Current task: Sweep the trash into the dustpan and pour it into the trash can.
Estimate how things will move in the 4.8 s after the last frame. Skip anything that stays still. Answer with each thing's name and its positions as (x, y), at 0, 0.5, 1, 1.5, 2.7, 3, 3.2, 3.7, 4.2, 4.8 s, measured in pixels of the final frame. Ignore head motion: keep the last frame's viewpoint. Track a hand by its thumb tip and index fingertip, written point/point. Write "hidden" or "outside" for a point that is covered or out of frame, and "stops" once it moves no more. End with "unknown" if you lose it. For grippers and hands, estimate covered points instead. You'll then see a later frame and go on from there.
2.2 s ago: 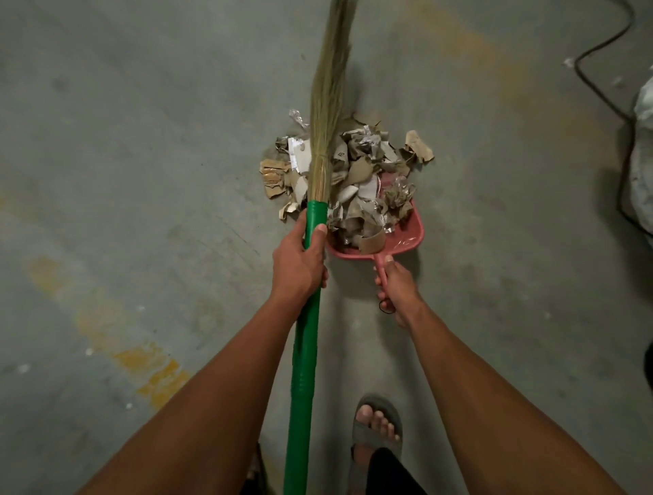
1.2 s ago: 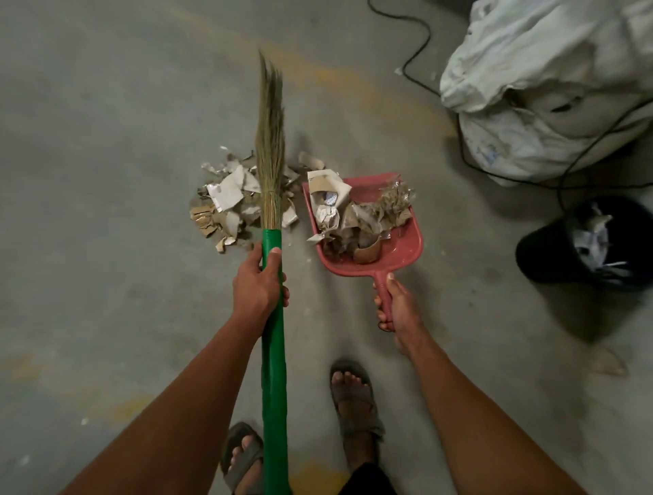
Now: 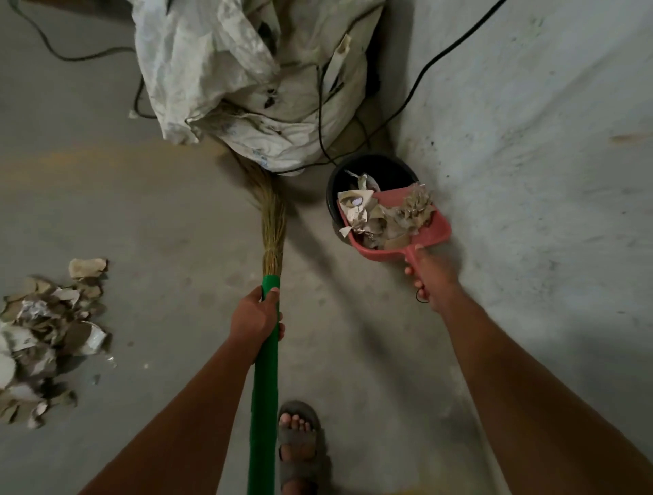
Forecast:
grass broom with green handle: (270, 289) (270, 283) (265, 288) (272, 288) (285, 291) (282, 289) (285, 290) (266, 304) (198, 387) (250, 362)
pink plastic dustpan: (396, 226) (408, 202) (425, 182) (412, 183) (391, 182) (387, 190) (380, 190) (391, 204) (262, 275) (315, 232)
bunch of paper and cardboard scraps: (384, 216) (373, 198) (369, 201) (356, 206) stops
left hand: (273, 290)/(267, 289) (274, 284)/(269, 285) (270, 289)/(262, 287) (277, 289)/(269, 286) (290, 291)/(281, 289) (288, 290)/(279, 290) (290, 291)/(282, 291) (271, 306)/(263, 303) (200, 393)/(196, 379) (253, 375)/(241, 353)
right hand: (417, 246)/(406, 263) (434, 200)/(442, 212) (453, 179)/(467, 177) (429, 191)/(440, 192) (405, 197)/(414, 196) (401, 208)/(416, 209) (390, 213)/(399, 211) (399, 241)/(418, 238) (283, 318)/(304, 318) (325, 273)/(347, 276)

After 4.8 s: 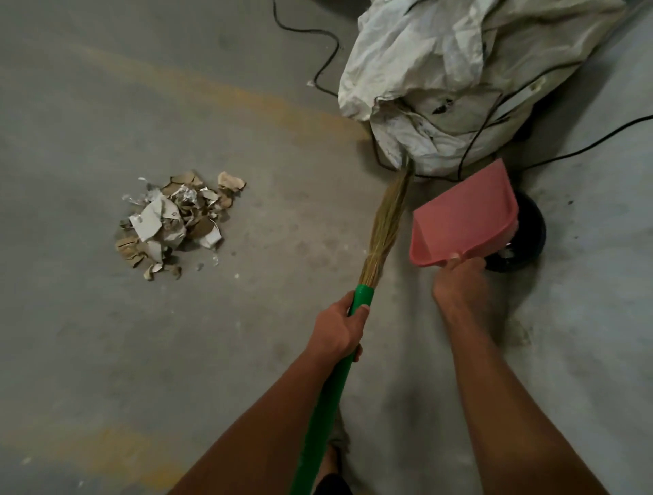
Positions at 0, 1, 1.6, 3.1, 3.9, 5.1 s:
grass broom with green handle: (361, 298) (297, 269) (233, 257) (125, 248) (153, 209) (194, 229)
pink plastic dustpan: (465, 218) (379, 215) (298, 204) (225, 265) (228, 237) (217, 220)
bunch of cardboard and foil scraps: (198, 208) (198, 208) (198, 208) (198, 208) (198, 208) (214, 211)
left hand: (364, 307)/(352, 289) (300, 275)/(302, 271) (237, 258)/(243, 262) (129, 248)/(135, 244) (152, 208)/(155, 210) (195, 227)/(189, 227)
right hand: (459, 255)/(472, 269) (388, 249)/(394, 259) (312, 235)/(313, 252) (241, 271)/(249, 286) (247, 246)/(251, 258) (238, 230)/(238, 240)

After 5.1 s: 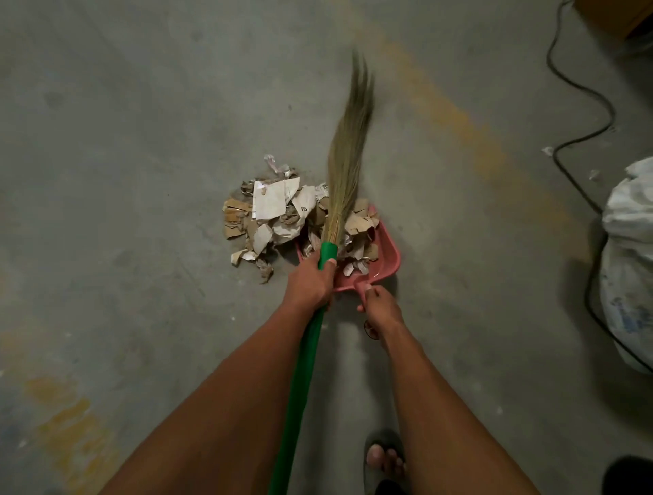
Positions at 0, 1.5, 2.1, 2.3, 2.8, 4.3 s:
grass broom with green handle: (326, 256) (381, 344) outside outside outside outside
pink plastic dustpan: (354, 255) (529, 368) outside outside outside outside
bunch of cardboard and foil scraps: (347, 231) (584, 382) outside hidden outside hidden
left hand: (332, 257)/(321, 248) (388, 360)/(377, 331) outside outside outside outside
right hand: (371, 284)/(361, 294) (558, 478)/(522, 464) outside outside outside outside

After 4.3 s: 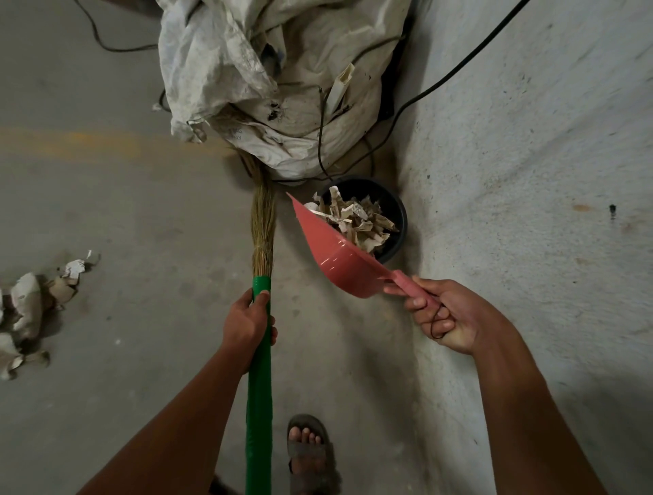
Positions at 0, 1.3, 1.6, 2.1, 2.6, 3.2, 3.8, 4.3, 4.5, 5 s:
grass broom with green handle: (261, 289) (249, 300) (249, 301) (238, 304) (233, 306) (233, 309) (232, 308) (225, 316) (226, 312) (233, 311)
pink plastic dustpan: (345, 255) (337, 271) (341, 262) (359, 209) (336, 194) (340, 210) (334, 199) (334, 209) (338, 206) (343, 210)
bunch of cardboard and foil scraps: (353, 219) (340, 247) stops
left hand: (263, 295)/(259, 291) (250, 306)/(245, 301) (249, 307)/(244, 301) (238, 310)/(233, 305) (233, 310)/(229, 305) (233, 313)/(228, 309) (233, 312)/(228, 308) (224, 320)/(221, 315) (225, 316)/(222, 311) (233, 315)/(229, 310)
right hand: (413, 281)/(388, 293) (397, 289)/(374, 303) (392, 275)/(379, 296) (373, 238)/(380, 254) (352, 235)/(363, 237) (358, 255)/(364, 251) (341, 245)/(351, 241) (343, 260)/(354, 259) (347, 262)/(358, 258) (347, 262)/(360, 258)

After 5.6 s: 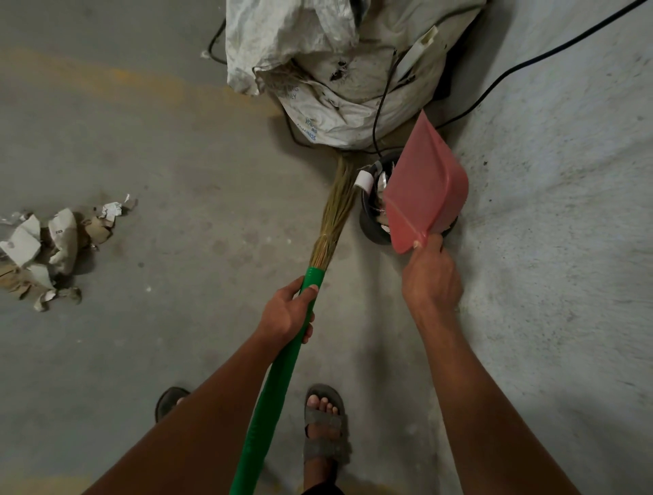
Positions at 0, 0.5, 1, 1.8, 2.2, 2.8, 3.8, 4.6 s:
grass broom with green handle: (311, 282) (314, 302) (303, 298) (297, 287) (274, 292) (279, 284) (289, 280) (274, 296)
pink plastic dustpan: (424, 186) (459, 159) (414, 194) (435, 172) (406, 161) (413, 166) (428, 190) (477, 189)
left hand: (312, 288)/(308, 277) (311, 313)/(307, 289) (300, 311)/(299, 290) (300, 301)/(290, 275) (274, 306)/(267, 279) (277, 297)/(268, 271) (291, 292)/(278, 262) (275, 316)/(263, 276)
right hand: (421, 244)/(432, 242) (444, 240)/(458, 232) (407, 247)/(423, 236) (430, 230)/(446, 224) (399, 226)/(419, 212) (398, 236)/(416, 227) (413, 254)/(426, 250) (448, 266)/(460, 265)

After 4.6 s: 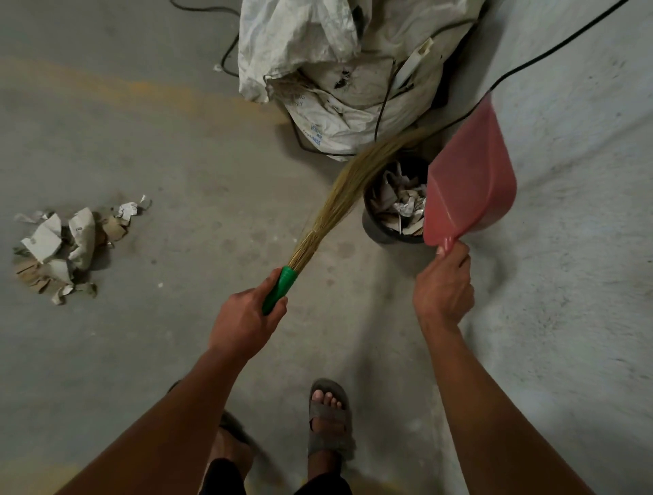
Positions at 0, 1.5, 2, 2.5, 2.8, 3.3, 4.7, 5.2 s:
grass broom with green handle: (283, 280) (297, 288) (288, 273) (199, 292) (116, 299) (10, 313) (54, 288) (92, 295)
pink plastic dustpan: (470, 179) (428, 176) (439, 171) (265, 181) (170, 212) (123, 249) (118, 212) (120, 216)
bunch of white paper and cardboard scraps: (68, 247) (68, 247) (68, 247) (68, 247) (68, 247) (68, 247) (82, 248) (85, 251)
left hand: (284, 298)/(273, 261) (301, 298)/(286, 278) (292, 280)/(273, 262) (205, 301)/(199, 302) (123, 305)/(121, 309) (13, 318)/(10, 318) (56, 288)/(48, 294) (95, 301)/(82, 300)
right hand: (445, 251)/(457, 251) (429, 216)/(440, 213) (430, 225)/(449, 217) (280, 223)/(290, 228) (191, 238)/(209, 246) (138, 249)/(165, 255) (131, 195)/(154, 195) (145, 205)/(153, 209)

